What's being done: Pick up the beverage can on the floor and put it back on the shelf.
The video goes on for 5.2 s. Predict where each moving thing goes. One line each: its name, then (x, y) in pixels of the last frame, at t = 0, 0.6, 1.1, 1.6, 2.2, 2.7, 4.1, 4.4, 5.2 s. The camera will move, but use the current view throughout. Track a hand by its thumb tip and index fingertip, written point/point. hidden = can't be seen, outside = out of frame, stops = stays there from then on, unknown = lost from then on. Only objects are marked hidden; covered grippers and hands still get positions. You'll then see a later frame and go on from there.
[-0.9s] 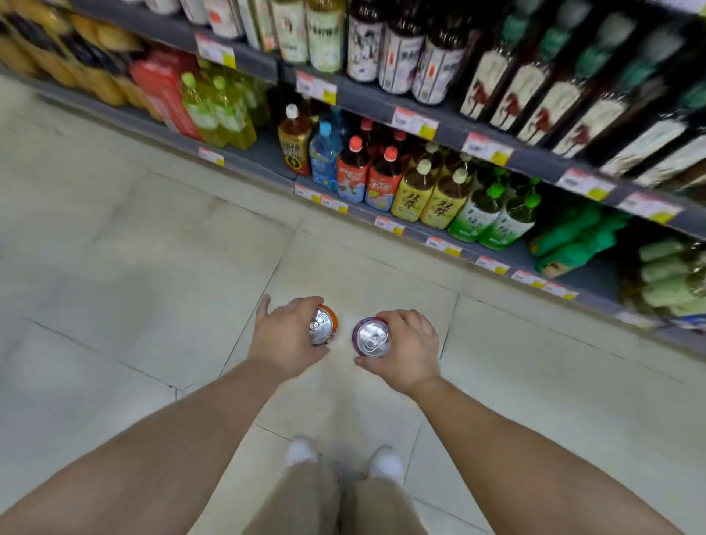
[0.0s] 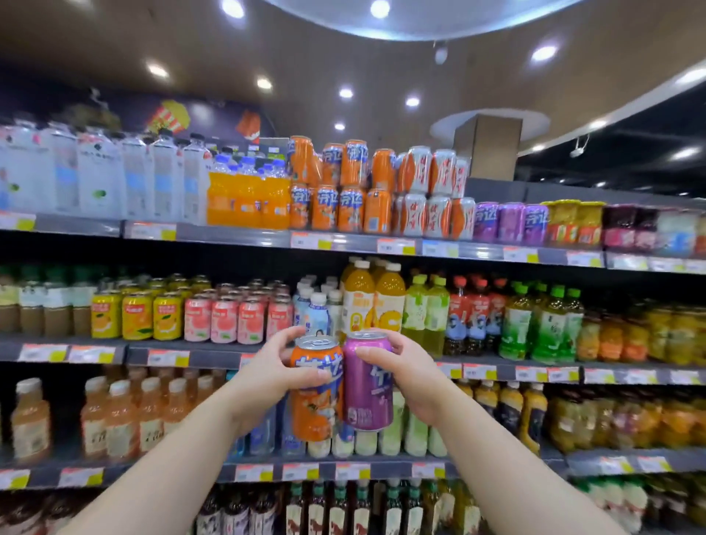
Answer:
orange Fanta can: (317, 388) (373, 216) (385, 212) (419, 226) (491, 240) (481, 242) (480, 258) (477, 256) (391, 241)
purple Fanta can: (368, 381) (419, 267) (425, 253) (450, 236) (530, 229) (501, 215) (498, 223) stops
left hand: (329, 378)/(310, 330) (388, 196)/(368, 189) (397, 193)/(387, 191) (432, 213)/(422, 206) (508, 226)/(485, 219) (497, 228)/(477, 222) (495, 245)/(475, 240) (495, 242)/(467, 236) (402, 231)/(390, 219)
right hand: (352, 354)/(358, 336) (420, 238)/(414, 233) (428, 229)/(421, 220) (453, 213)/(447, 211) (535, 208)/(525, 207) (505, 189)/(508, 193) (492, 229)/(508, 195) (495, 222)/(515, 192) (392, 242)/(391, 210)

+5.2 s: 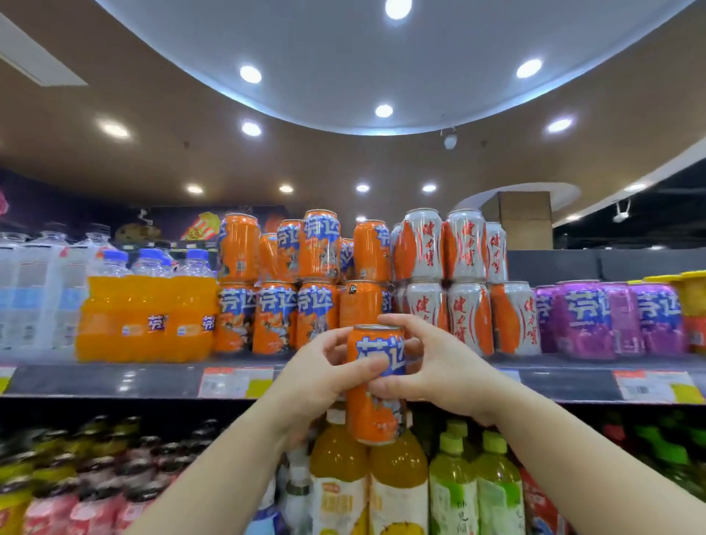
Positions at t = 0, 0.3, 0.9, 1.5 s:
orange Fanta can: (375, 384) (379, 313) (368, 250) (369, 240)
left hand: (391, 364)/(372, 334) (341, 339)/(325, 318) (349, 347)/(326, 303) (355, 358)/(324, 297)
right hand: (372, 390)/(375, 316) (375, 314)/(380, 259) (352, 246)/(376, 210) (350, 232)/(381, 199)

